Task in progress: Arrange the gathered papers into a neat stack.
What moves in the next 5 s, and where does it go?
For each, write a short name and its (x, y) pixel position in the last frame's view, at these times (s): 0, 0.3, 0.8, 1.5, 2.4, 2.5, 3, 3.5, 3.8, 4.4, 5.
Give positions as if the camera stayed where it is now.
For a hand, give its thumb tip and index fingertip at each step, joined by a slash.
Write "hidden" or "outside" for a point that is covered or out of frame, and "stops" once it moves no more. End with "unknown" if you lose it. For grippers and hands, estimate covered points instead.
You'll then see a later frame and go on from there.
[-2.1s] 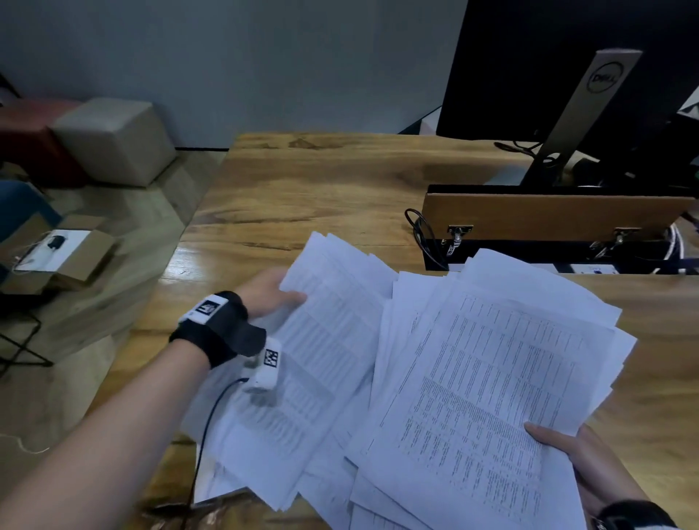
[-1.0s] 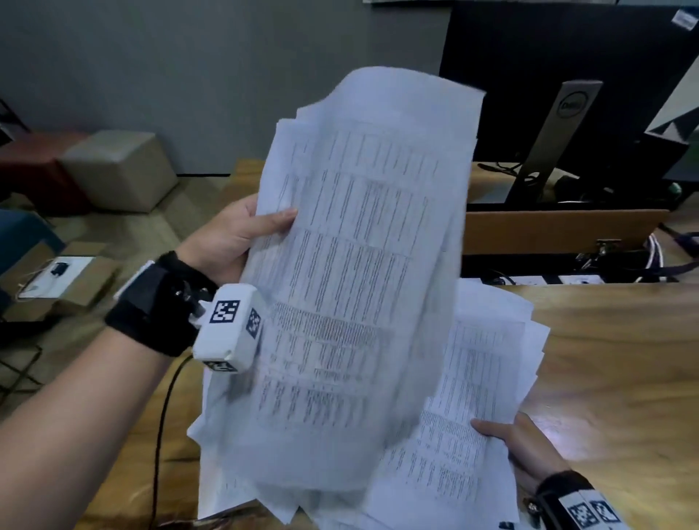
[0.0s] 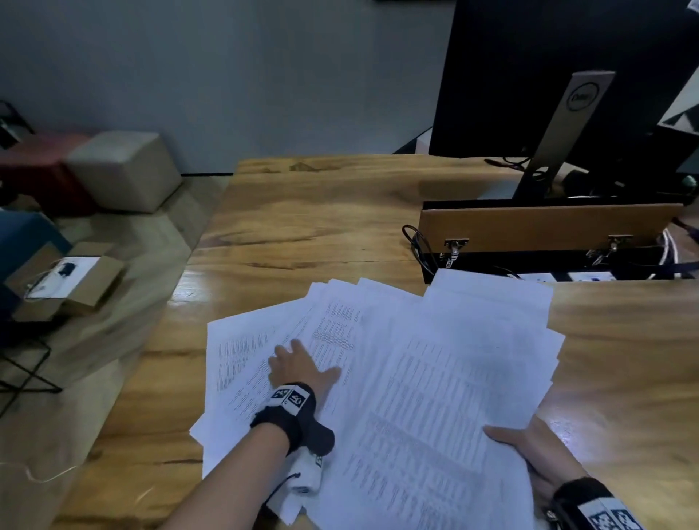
stack of printed papers: (437, 415) (455, 409) (451, 408) (433, 411) (511, 368) (517, 373) (439, 413) (492, 408) (485, 411) (485, 428) (478, 422)
small bunch of printed sheets: (317, 355) (324, 366) (304, 384) (281, 325) (397, 338) (419, 381) hidden hidden hidden hidden hidden
small bunch of printed sheets: hidden hidden hidden hidden hidden (287, 371) (287, 371) (320, 389) (317, 356) (367, 362) (344, 370)
left hand: (337, 366)/(298, 346) (325, 372)/(309, 366) (285, 379)/(261, 351) (230, 311)/(247, 299) (340, 333)/(342, 311) (367, 364)/(359, 333) (365, 397)/(357, 387) (298, 388)/(273, 377) (300, 339)/(301, 324) (371, 387)/(330, 353) (314, 364)/(301, 355)
right hand: (479, 439)/(476, 404) (504, 435)/(496, 405) (496, 432)/(490, 403) (478, 432)/(473, 403) (469, 436)/(463, 409) (466, 437)/(462, 409) (475, 439)/(469, 411) (532, 432)/(523, 404) (528, 438)/(518, 411) (523, 444)/(514, 418) (514, 439)/(504, 411)

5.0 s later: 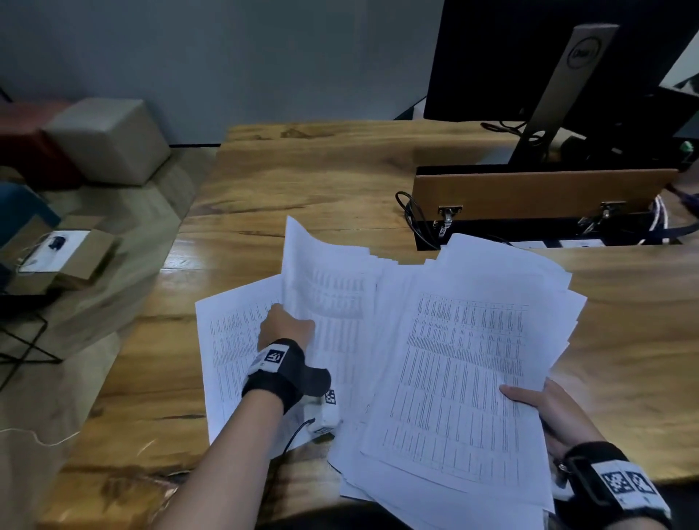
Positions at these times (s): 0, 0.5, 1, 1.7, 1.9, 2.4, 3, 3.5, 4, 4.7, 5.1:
stack of printed papers: (464, 377) (455, 373) (444, 376) (473, 362) (424, 374) (440, 367) (473, 365) (481, 371) (469, 370) (452, 364) (425, 359)
small bunch of printed sheets: (333, 322) (323, 326) (306, 253) (419, 373) hidden hidden hidden hidden hidden hidden hidden
printed paper sheet: (235, 355) (235, 355) (235, 355) (235, 355) (235, 355) (265, 357) (310, 298) (352, 313) (356, 313) (307, 285) (288, 262)
left hand: (307, 326)/(294, 318) (304, 349)/(277, 338) (284, 276)/(279, 255) (375, 363)/(351, 338) (371, 370)/(354, 345) (264, 370)/(211, 379) (287, 304)/(291, 294) (344, 350)/(313, 323) (343, 352)/(321, 326) (280, 301)/(279, 298) (273, 295)/(271, 276)
right hand: (498, 391)/(489, 366) (488, 388)/(479, 363) (482, 386)/(475, 364) (471, 393)/(461, 369) (492, 349)/(463, 352) (474, 388)/(471, 363) (515, 400)/(504, 375) (527, 407)/(519, 382) (501, 406)/(498, 381) (498, 405)/(485, 374) (421, 384)/(421, 360)

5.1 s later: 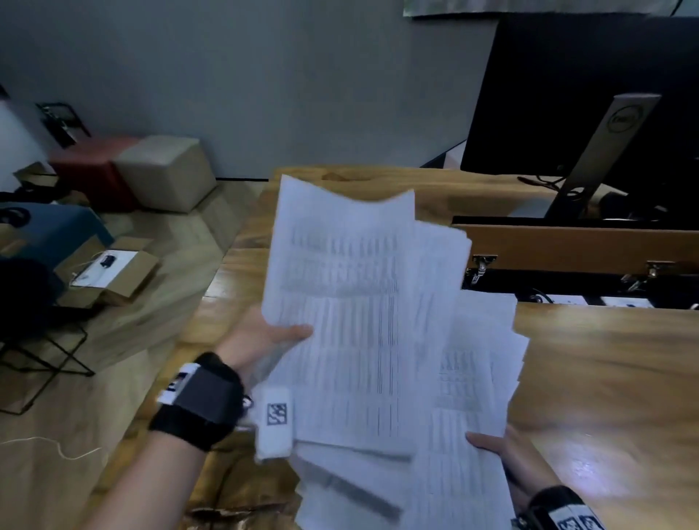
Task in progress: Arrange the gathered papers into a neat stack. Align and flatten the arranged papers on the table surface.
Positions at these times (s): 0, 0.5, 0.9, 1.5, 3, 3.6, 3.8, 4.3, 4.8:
stack of printed papers: (459, 415) (388, 412) (379, 409) (392, 404) (372, 374) (372, 399) (372, 396) (374, 384) (375, 371)
left hand: (314, 338)/(311, 317) (336, 396)/(311, 385) (335, 408)/(315, 391) (347, 387)/(337, 357) (334, 352)/(327, 350) (336, 414)/(316, 382) (332, 390)/(315, 348) (338, 374)/(328, 341) (336, 389)/(335, 372)
right hand: (455, 443)/(454, 416) (426, 406)/(427, 395) (420, 396)/(423, 389) (421, 407)/(418, 401) (422, 400)/(413, 386) (419, 409)/(421, 396) (425, 406)/(422, 388) (421, 388)/(418, 368) (420, 379)/(418, 384)

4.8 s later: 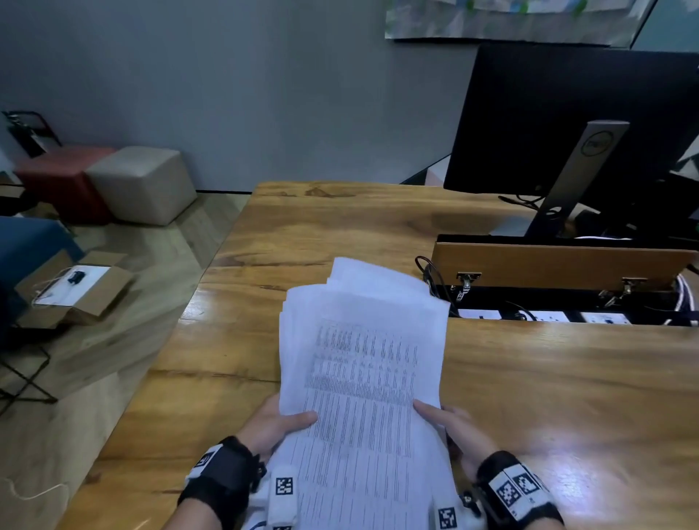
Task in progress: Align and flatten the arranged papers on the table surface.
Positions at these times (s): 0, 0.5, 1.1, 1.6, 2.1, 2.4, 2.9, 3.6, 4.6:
stack of printed papers: (363, 399) (370, 377) (391, 410) (372, 429) (355, 447) (354, 445) (347, 434) (375, 397) (365, 341)
left hand: (322, 420)/(320, 400) (318, 368)/(310, 350) (265, 406)/(293, 425) (287, 464)/(282, 431) (251, 462)/(251, 421) (272, 453)/(268, 436) (284, 438)/(287, 411) (301, 359)/(273, 334) (320, 361)/(321, 344)
right hand: (409, 406)/(407, 410) (404, 395)/(403, 369) (423, 421)/(419, 412) (467, 427)/(443, 424) (492, 387)/(469, 415) (462, 432)/(460, 438) (429, 372)/(462, 342) (415, 373)/(408, 363) (413, 385)/(412, 370)

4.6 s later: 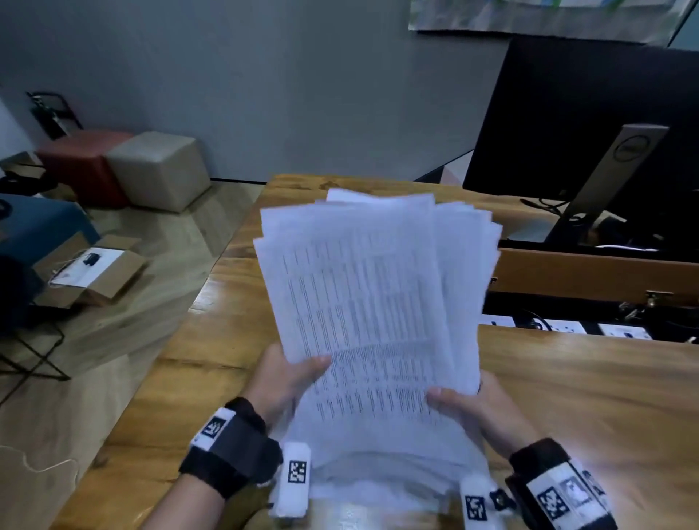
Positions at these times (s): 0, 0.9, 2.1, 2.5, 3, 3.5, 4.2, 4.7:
stack of printed papers: (377, 344) (385, 324) (366, 426) (370, 426) (371, 423) (365, 424) (372, 429) (384, 402)
left hand: (330, 362)/(331, 345) (334, 310)/(322, 275) (283, 437)/(306, 450) (291, 432)/(296, 406) (361, 500)/(381, 437) (358, 468)/(374, 429) (311, 435)/(304, 412) (352, 388)/(344, 369)
right hand: (424, 393)/(424, 377) (429, 361)/(435, 326) (443, 451)/(425, 467) (435, 443)/(412, 449) (429, 446)/(413, 445) (447, 413)/(417, 424) (414, 455)/(409, 433) (413, 448)/(411, 417)

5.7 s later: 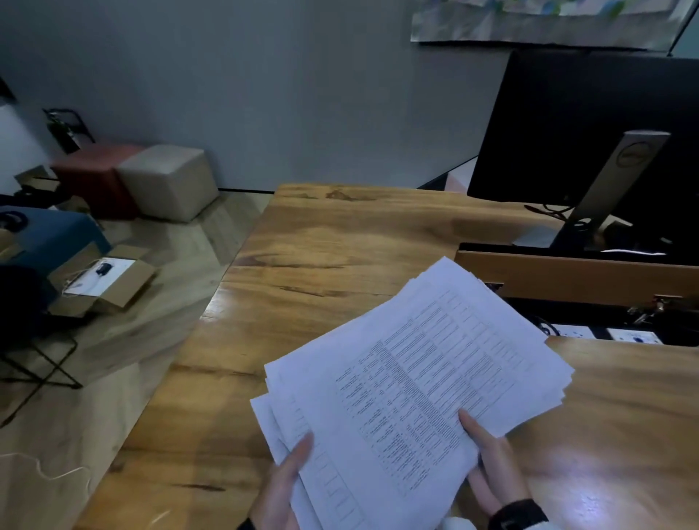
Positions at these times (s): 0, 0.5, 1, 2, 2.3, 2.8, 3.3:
stack of printed papers: (413, 399) (406, 429) (377, 449) (389, 466) (387, 426) (383, 408) (383, 402)
left hand: (313, 432)/(331, 418) (341, 474)/(333, 453) (282, 456)/(288, 438) (304, 457)/(304, 446) (306, 437)/(300, 414) (294, 427)/(284, 391) (302, 431)/(297, 384)
right hand: (456, 410)/(455, 385) (430, 456)/(432, 434) (535, 414)/(497, 444) (472, 494)/(468, 458) (468, 472)/(471, 448) (479, 469)/(483, 428) (460, 447)/(471, 417)

